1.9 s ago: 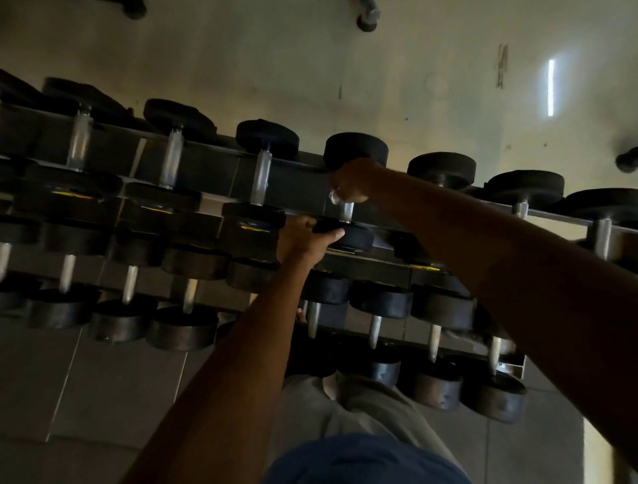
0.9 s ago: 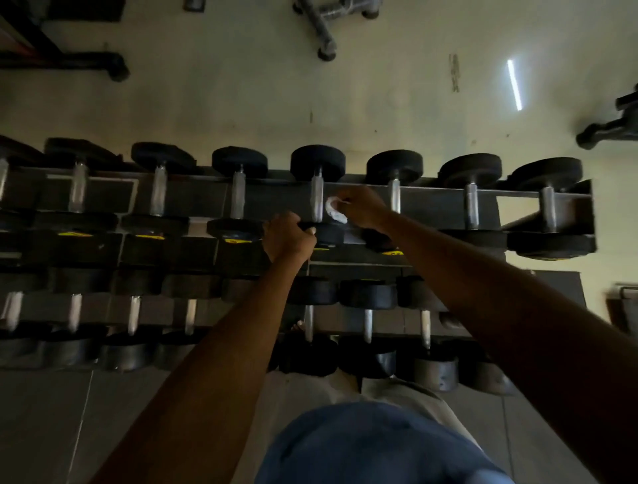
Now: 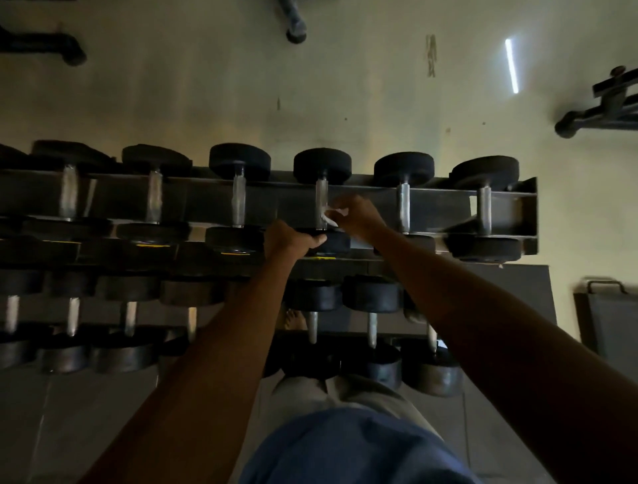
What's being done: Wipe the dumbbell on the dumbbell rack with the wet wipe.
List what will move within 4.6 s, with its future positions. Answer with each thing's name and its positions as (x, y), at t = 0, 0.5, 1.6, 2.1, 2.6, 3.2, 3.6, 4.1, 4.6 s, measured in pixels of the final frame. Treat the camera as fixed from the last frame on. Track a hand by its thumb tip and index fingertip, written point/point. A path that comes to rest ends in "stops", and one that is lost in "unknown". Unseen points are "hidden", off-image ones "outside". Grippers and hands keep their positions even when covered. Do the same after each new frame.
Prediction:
white wet wipe: (332, 217) (319, 220) (336, 225) (331, 218) (322, 220) (324, 184) (309, 183) (324, 181) (331, 187)
right hand: (328, 215)/(330, 210) (321, 225)/(320, 214) (346, 226)/(341, 222) (326, 219)/(329, 216) (321, 225)/(320, 215) (325, 181)/(329, 177) (314, 186)/(317, 185) (324, 176)/(327, 183) (329, 184)/(328, 194)

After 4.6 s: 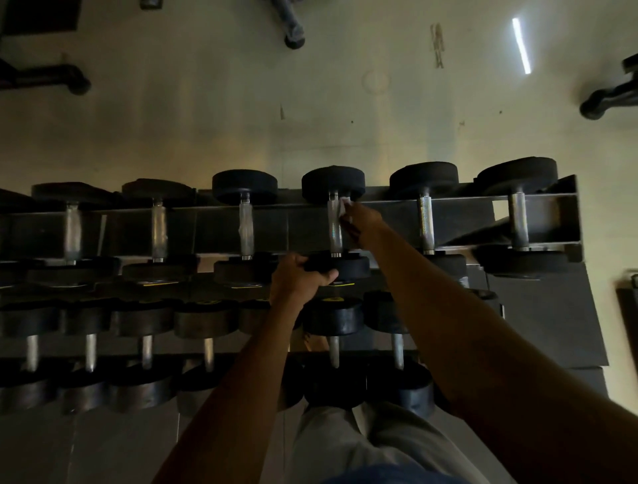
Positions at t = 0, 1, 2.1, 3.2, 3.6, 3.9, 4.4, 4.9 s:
white wet wipe: (344, 206) (343, 237) (323, 231) (459, 254) (463, 238) (432, 236) (423, 243) (422, 245)
left hand: (334, 272)/(309, 263) (335, 272)/(309, 262) (330, 274)/(308, 262) (405, 299)/(389, 292) (450, 274)/(420, 268) (439, 262)/(410, 257) stops
right hand: (341, 202)/(341, 213) (346, 231)/(350, 230) (323, 232)/(327, 225) (453, 255)/(452, 243) (465, 245)/(463, 229) (441, 247)/(431, 231) (428, 244)/(423, 236) (433, 248)/(423, 236)

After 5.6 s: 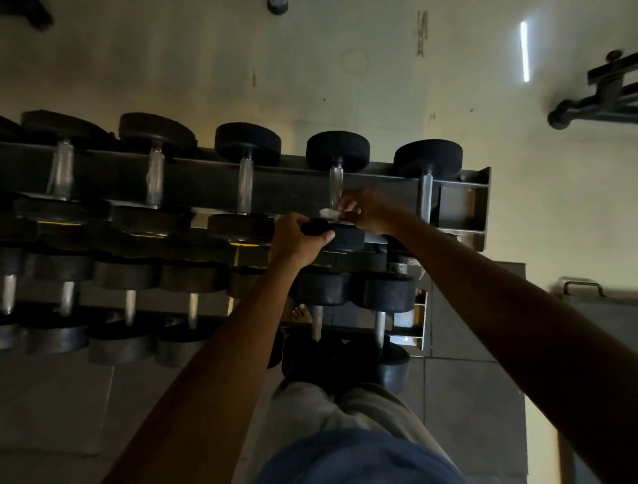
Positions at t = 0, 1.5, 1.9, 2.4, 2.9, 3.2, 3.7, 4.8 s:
white wet wipe: (332, 213) (336, 215) (333, 214) (333, 176) (325, 176) (328, 175) (347, 172) (346, 207)
right hand: (344, 219)/(338, 209) (339, 219)/(340, 212) (333, 219)/(337, 211) (333, 175)/(338, 172) (327, 183)/(333, 171) (328, 180)/(333, 169) (346, 173)/(344, 186) (345, 203)/(349, 206)

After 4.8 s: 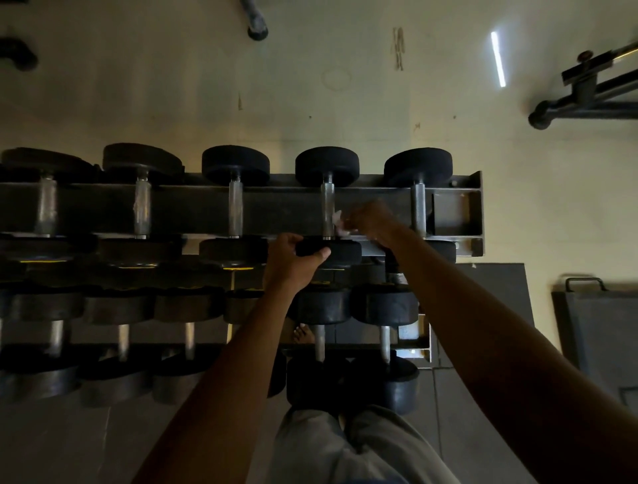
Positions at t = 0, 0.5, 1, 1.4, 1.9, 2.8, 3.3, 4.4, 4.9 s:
white wet wipe: (340, 223) (310, 189) (317, 211) (314, 220) (314, 228) (470, 254) (449, 221) (420, 230) (424, 234)
left hand: (326, 249)/(304, 241) (328, 250)/(301, 245) (327, 250)/(299, 245) (326, 251)/(299, 244) (328, 251)/(299, 247) (433, 280)/(417, 277) (450, 250)/(411, 250) (439, 253)/(404, 249) (439, 254)/(403, 254)
right hand: (339, 218)/(342, 221) (317, 186)/(318, 183) (328, 205)/(323, 202) (322, 226)/(321, 222) (318, 229)/(313, 220) (481, 253)/(469, 248) (455, 220)/(452, 211) (429, 235)/(427, 226) (433, 236)/(429, 237)

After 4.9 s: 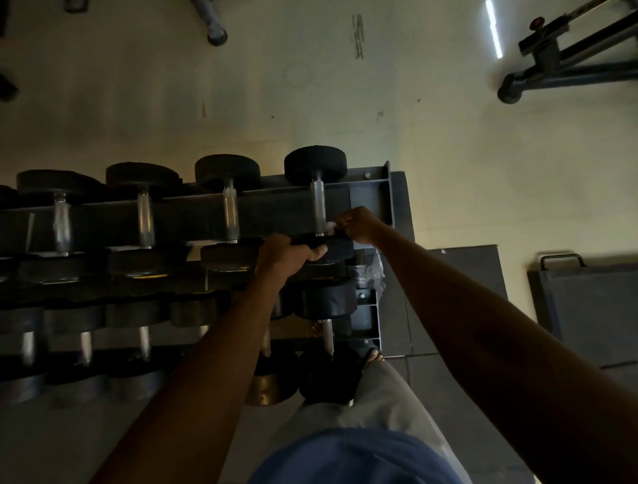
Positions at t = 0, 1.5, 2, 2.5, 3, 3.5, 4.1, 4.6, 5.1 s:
white wet wipe: (330, 229) (316, 184) (318, 182) (320, 181) (329, 185) (333, 216) (314, 193) (303, 194) (308, 211)
left hand: (325, 249)/(301, 251) (326, 248)/(302, 246) (325, 247)/(300, 246) (325, 247)/(303, 247) (330, 247)/(303, 248) (325, 248)/(303, 247) (326, 247)/(302, 244) (321, 246)/(300, 243) (310, 250)/(289, 241)
right hand: (338, 230)/(336, 231) (321, 181)/(321, 179) (308, 188)/(314, 191) (320, 179)/(320, 188) (325, 183)/(323, 195) (330, 215)/(335, 223) (316, 194)/(321, 195) (314, 189)/(310, 186) (316, 207)/(306, 203)

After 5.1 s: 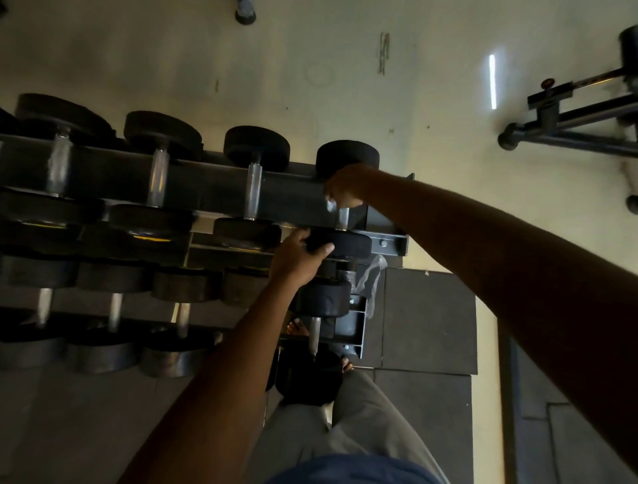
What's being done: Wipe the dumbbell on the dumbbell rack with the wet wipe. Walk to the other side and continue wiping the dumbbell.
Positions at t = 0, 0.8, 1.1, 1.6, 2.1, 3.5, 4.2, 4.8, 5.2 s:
white wet wipe: (331, 205) (330, 221) (333, 220) (355, 242) (353, 377) outside outside outside outside
left hand: (332, 243)/(309, 230) (322, 248)/(313, 243) (320, 240)/(313, 235) (313, 250)/(308, 236) (298, 386)/(284, 360) outside outside outside outside
right hand: (341, 202)/(330, 197) (342, 223)/(330, 222) (337, 220)/(338, 220) (350, 239)/(350, 241) (349, 380)/(346, 377) outside outside outside outside

